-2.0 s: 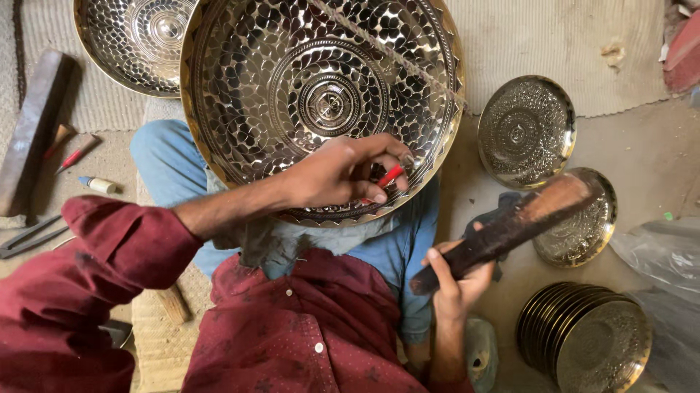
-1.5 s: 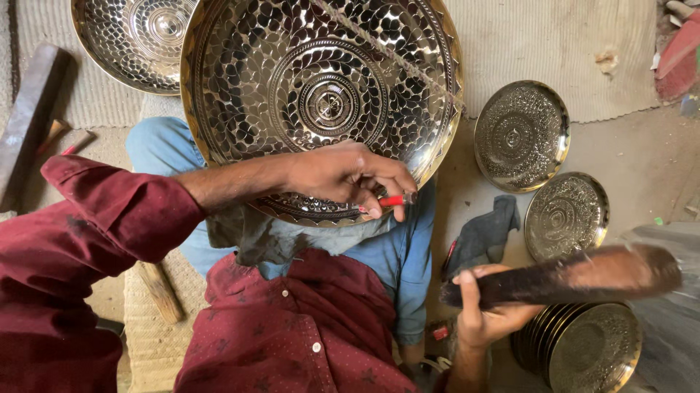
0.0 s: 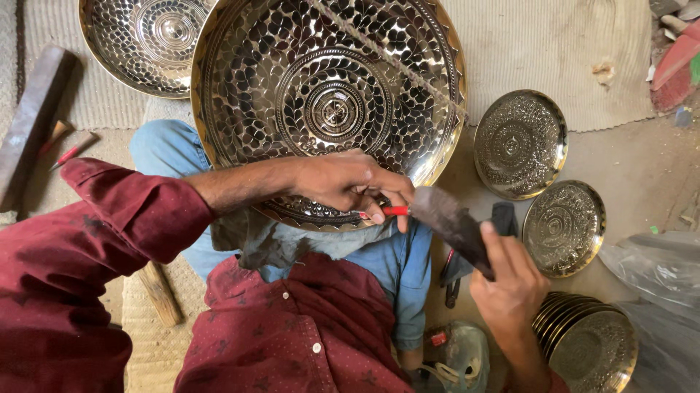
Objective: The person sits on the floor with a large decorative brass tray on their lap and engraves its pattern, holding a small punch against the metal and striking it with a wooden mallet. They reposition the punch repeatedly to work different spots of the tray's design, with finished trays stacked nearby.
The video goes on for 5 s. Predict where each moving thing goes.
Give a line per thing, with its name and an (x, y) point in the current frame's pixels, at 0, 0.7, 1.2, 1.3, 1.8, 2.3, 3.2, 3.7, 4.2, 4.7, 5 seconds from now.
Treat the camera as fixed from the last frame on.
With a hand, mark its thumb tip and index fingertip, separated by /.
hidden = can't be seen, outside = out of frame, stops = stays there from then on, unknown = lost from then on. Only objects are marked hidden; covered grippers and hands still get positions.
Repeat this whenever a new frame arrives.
dark wooden mallet: (457, 229) (504, 222) (478, 239) (459, 232) (495, 178) (577, 155) (482, 159) (439, 183) (485, 167) (517, 148) (432, 168)
small red metal punch: (395, 211) (399, 203) (394, 161) (393, 170) (397, 188) (401, 189) (396, 191) (396, 189) (395, 186) (394, 176) (393, 178)
left hand: (370, 209)/(420, 205) (381, 211)/(421, 199) (393, 186)/(410, 148) (388, 195)/(407, 152) (393, 207)/(411, 170) (390, 204)/(414, 171) (392, 205)/(411, 171) (391, 203)/(411, 169) (391, 201)/(406, 170) (389, 191)/(404, 158) (384, 193)/(406, 159)
right hand: (486, 256)/(487, 227) (473, 254)/(499, 229) (418, 236)/(454, 230) (409, 233)/(450, 216) (460, 227)/(508, 190) (486, 212)/(535, 170) (475, 219)/(507, 159) (489, 215)/(472, 172) (480, 216)/(504, 159) (482, 207)/(502, 176) (482, 215)/(464, 156)

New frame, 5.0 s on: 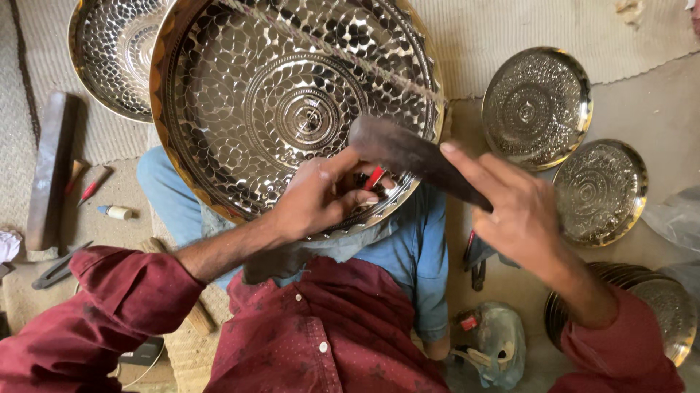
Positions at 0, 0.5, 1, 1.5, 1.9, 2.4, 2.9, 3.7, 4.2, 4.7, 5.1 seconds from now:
dark wooden mallet: (421, 159) (468, 180) (544, 120) (450, 142) (437, 154) (467, 142) (431, 162) (428, 151) (464, 179) (429, 141) (394, 149)
small red metal punch: (374, 178) (369, 174) (378, 180) (374, 181) (372, 182) (371, 180) (368, 178) (344, 142) (354, 165) (358, 176) (356, 175)
left hand: (367, 195)/(385, 156) (369, 190)/(377, 155) (370, 194)/(390, 161) (371, 195)/(384, 162) (373, 197)/(386, 162) (365, 196)/(380, 161) (363, 192)/(379, 158) (355, 159)/(350, 126) (358, 179)/(357, 148) (359, 189)/(366, 157) (357, 185)/(363, 157)
right hand: (485, 203)/(453, 143) (411, 207)/(450, 181) (482, 189)/(551, 124) (466, 194)/(473, 134) (470, 199)/(472, 139) (476, 197)/(484, 134) (484, 193)/(467, 145) (452, 191)/(466, 139) (417, 216)/(446, 196) (436, 194)/(481, 142) (440, 187)/(445, 138)

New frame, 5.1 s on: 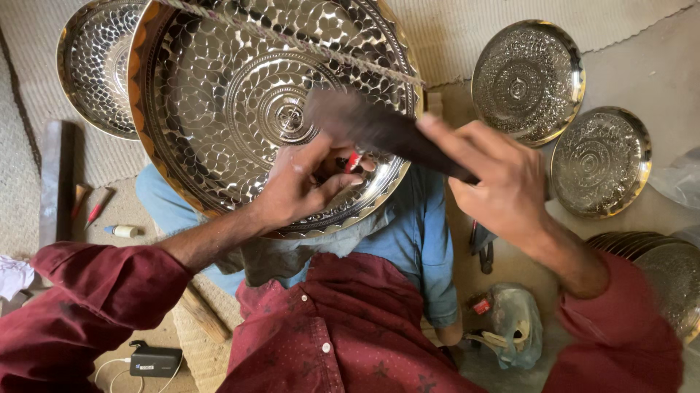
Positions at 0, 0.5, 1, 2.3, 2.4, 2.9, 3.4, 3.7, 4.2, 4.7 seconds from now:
dark wooden mallet: (390, 131) (427, 115) (412, 123) (391, 133) (403, 125) (384, 125) (440, 98) (390, 138) (424, 120) (423, 126)
small red metal punch: (352, 163) (352, 162) (352, 161) (345, 156) (339, 147) (349, 158) stops
left hand: (354, 174)/(358, 142) (353, 179)/(356, 145) (349, 175)/(357, 146) (347, 167)/(348, 137) (346, 161)/(346, 132) (352, 170)/(353, 140) stops
right hand: (444, 168)/(444, 111) (453, 170)/(452, 100) (456, 164)/(428, 113) (455, 171)/(441, 105) (449, 172)/(430, 109) (432, 166)/(440, 104) (441, 164)/(452, 99) (451, 165)/(439, 109) (455, 166)/(451, 109) (464, 164)/(445, 112)

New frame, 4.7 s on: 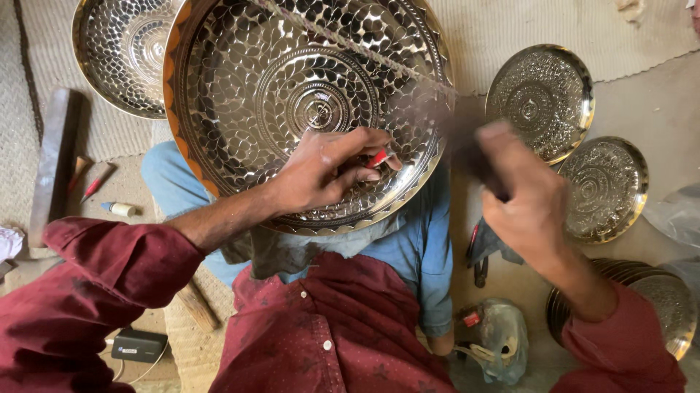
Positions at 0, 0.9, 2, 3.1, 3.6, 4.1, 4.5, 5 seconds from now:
dark wooden mallet: (457, 140) (495, 177) (441, 150) (437, 147) (478, 132) (470, 130) (482, 185) (501, 241)
small red metal punch: (378, 158) (382, 152) (381, 159) (379, 158) (380, 156) (379, 149) (385, 136) (397, 185)
left hand: (376, 173)/(388, 144) (381, 164)/(391, 141) (378, 172)/(393, 148) (377, 172)/(395, 140) (373, 166)/(391, 141) (371, 157)/(387, 131) (388, 152)/(404, 115) (380, 195)/(421, 182)
right hand: (492, 183)/(485, 129) (438, 205)/(479, 183) (469, 191)/(491, 143) (483, 185)/(490, 135) (485, 183)/(491, 127) (484, 174)/(500, 117) (437, 208)/(476, 182) (439, 249)/(474, 238)

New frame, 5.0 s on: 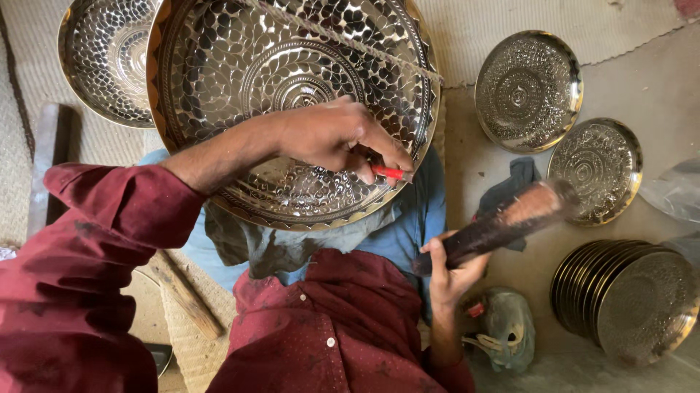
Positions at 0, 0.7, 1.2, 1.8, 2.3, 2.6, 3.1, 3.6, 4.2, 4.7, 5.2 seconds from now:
dark wooden mallet: (498, 227) (486, 196) (435, 189) (438, 187) (496, 189) (479, 176) (532, 160) (473, 121) (445, 119) (497, 93) (431, 120)
small red metal punch: (388, 172) (385, 174) (383, 172) (385, 171) (391, 161) (385, 130) (376, 132) stops
left hand: (373, 184)/(412, 168) (367, 187)/(407, 171) (369, 184)/(407, 174) (371, 178)/(407, 169) (376, 167)/(412, 159) (378, 142)/(400, 123) (375, 150)/(388, 118) (367, 144)/(384, 117) (369, 145)/(390, 114) stops
right hand: (436, 239)/(471, 226) (438, 221)/(479, 199) (444, 218)/(467, 189) (459, 216)/(472, 187) (450, 215)/(486, 199) (433, 217)/(479, 183) (460, 193)/(524, 170) (454, 179)/(483, 133) (456, 169)/(482, 114) (457, 169)/(493, 97) (466, 161)/(484, 112)

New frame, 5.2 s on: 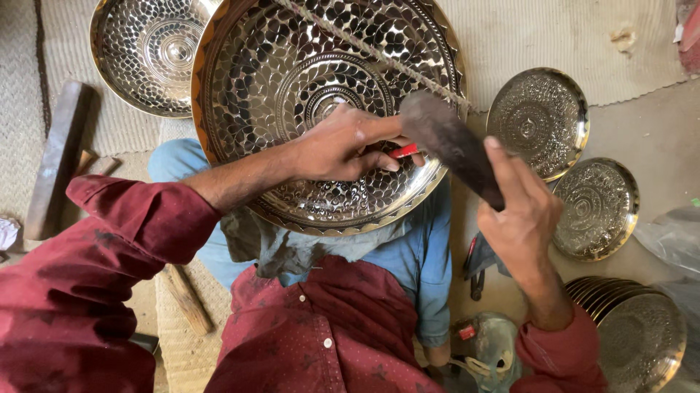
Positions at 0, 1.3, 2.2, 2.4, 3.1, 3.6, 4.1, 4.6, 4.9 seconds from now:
dark wooden mallet: (454, 147) (489, 271) (443, 221) (441, 220) (489, 237) (531, 258) (466, 220) (524, 155) (524, 209)
small red metal punch: (402, 151) (399, 199) (395, 202) (394, 201) (397, 200) (399, 191) (360, 141) (362, 153) (387, 169)
left hand: (398, 166)/(417, 135) (387, 200)/(426, 203) (379, 200)/(419, 208) (377, 198)/(416, 206) (383, 198)/(418, 202) (385, 193)/(425, 192) (361, 149)/(371, 121) (366, 166)/(370, 135) (384, 179)/(406, 156)
right hand: (482, 191)/(507, 147) (431, 261)/(474, 259) (440, 248)/(476, 231) (441, 245)/(467, 232) (439, 236)/(477, 231) (449, 233)/(502, 234) (412, 224)/(439, 215) (457, 195)/(503, 172) (451, 224)/(504, 200)

